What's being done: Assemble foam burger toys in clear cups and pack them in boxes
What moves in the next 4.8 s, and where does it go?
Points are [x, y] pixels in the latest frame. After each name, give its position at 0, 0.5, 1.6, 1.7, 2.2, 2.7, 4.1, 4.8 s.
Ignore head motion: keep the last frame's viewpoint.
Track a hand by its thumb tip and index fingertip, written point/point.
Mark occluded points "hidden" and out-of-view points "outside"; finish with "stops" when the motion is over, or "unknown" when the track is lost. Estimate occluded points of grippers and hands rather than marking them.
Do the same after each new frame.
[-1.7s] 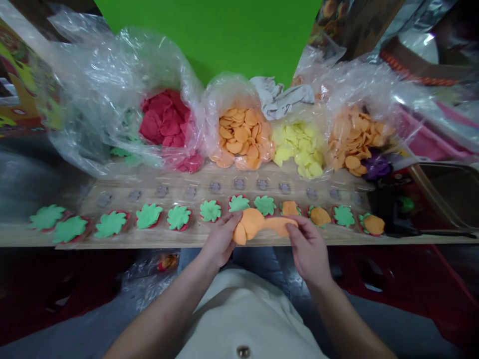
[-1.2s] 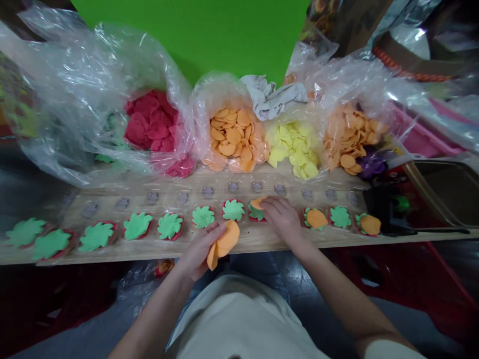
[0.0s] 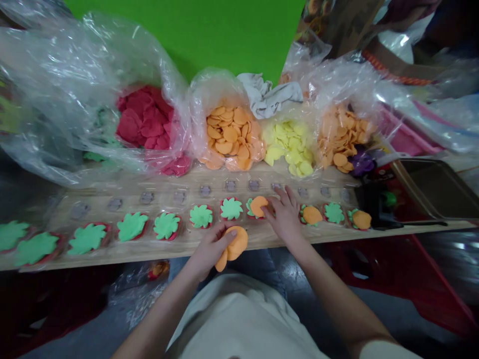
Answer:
orange foam slice: hidden hidden [232, 221] [232, 224] [233, 243] [231, 250] [234, 206] [234, 206]
orange foam slice: hidden hidden hidden hidden hidden hidden [200, 228] [196, 217]
bunch of orange foam slices: [234, 245] [253, 248] [214, 243] [212, 247] [208, 239] [204, 241] [186, 247] [177, 263]
left hand: [239, 230]/[241, 230] [257, 241]/[254, 212] [225, 230]/[228, 217] [221, 228]/[224, 222] [211, 225]/[211, 230] [205, 223]/[206, 226] [192, 223]/[194, 221] [177, 237]/[181, 224]
right hand: [268, 206]/[269, 200] [262, 203]/[262, 196] [240, 220]/[238, 211] [233, 221]/[231, 209] [237, 250]/[225, 246] [233, 262]/[220, 260] [207, 221]/[206, 211] [211, 222]/[204, 213]

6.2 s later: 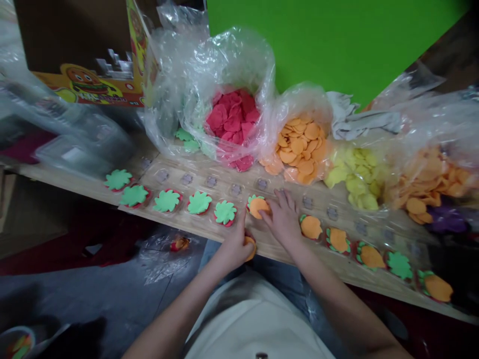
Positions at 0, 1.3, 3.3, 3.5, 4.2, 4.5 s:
bunch of orange foam slices: [249, 247] [222, 209] stops
bunch of orange foam slices: hidden hidden [447, 202] [390, 205] [183, 223] [169, 230]
orange foam slice: hidden hidden hidden hidden [201, 218] [192, 205]
left hand: [252, 244]/[248, 210] [202, 215]/[205, 206] [313, 226]/[317, 217] [344, 194]/[353, 197] [178, 211]/[185, 208] [169, 224]/[169, 208]
right hand: [264, 209]/[267, 201] [228, 207]/[226, 204] [450, 197]/[435, 191] [395, 203]/[387, 189] [208, 208]/[209, 208] [193, 197]/[195, 195]

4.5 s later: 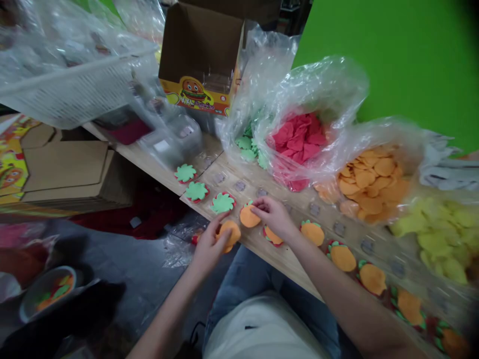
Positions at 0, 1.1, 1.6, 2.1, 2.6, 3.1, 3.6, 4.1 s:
bunch of orange foam slices: [228, 234] [224, 228] [241, 236] [197, 233] [194, 229] [190, 225] [182, 220] [166, 217]
orange foam slice: hidden hidden hidden hidden hidden hidden [197, 212] [193, 192]
left hand: [231, 229]/[229, 212] [226, 228]/[227, 219] [244, 235]/[246, 223] [204, 219]/[205, 213] [209, 231]/[210, 206] [192, 218]/[200, 208] [185, 219]/[185, 199] [173, 222]/[176, 198]
right hand: [253, 208]/[254, 206] [263, 209]/[262, 202] [267, 214]/[259, 199] [229, 200]/[227, 198] [232, 220]/[220, 208] [229, 217]/[220, 206] [196, 204]/[198, 207] [192, 202]/[191, 198]

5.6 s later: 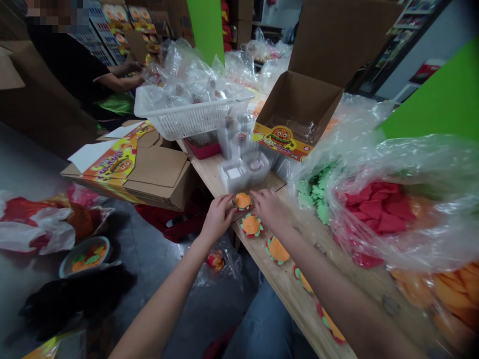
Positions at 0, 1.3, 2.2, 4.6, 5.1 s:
bunch of orange foam slices: [242, 200] [244, 199] [253, 204] stops
left hand: [235, 210]/[236, 197] [241, 205]/[237, 197] [197, 250]/[228, 238] unknown
right hand: [255, 201]/[251, 194] [256, 204]/[249, 192] [284, 287]/[266, 275] unknown

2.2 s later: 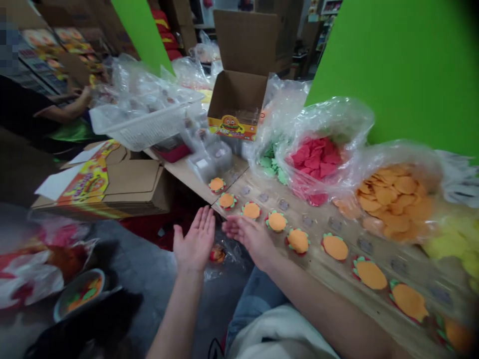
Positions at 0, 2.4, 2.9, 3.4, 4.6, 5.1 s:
white cloth: [460, 179] outside outside outside hidden outside
left hand: [177, 224]/[201, 210] outside outside outside [201, 194]/[202, 196] [213, 183]/[212, 186]
right hand: [238, 220]/[229, 220] outside outside outside [374, 194]/[365, 188] [316, 217]/[306, 212]

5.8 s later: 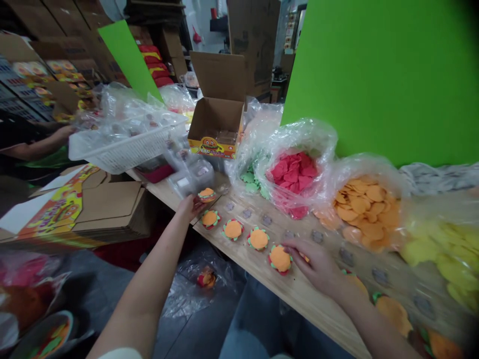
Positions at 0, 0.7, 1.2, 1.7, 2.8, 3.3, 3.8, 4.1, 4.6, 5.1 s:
clear cup with foam burger: [207, 195] [200, 244] [297, 342] [339, 345] [349, 329] outside outside outside outside outside
left hand: [198, 192]/[201, 193] [190, 231]/[194, 225] [276, 287]/[277, 284] [298, 298]/[314, 303] [323, 315]/[305, 275] [330, 325]/[320, 312] outside outside outside outside
right hand: [293, 251]/[281, 247] [254, 231]/[244, 228] [304, 274]/[296, 255] outside/[329, 337] [345, 325]/[336, 337] [338, 310]/[344, 325] outside outside outside outside

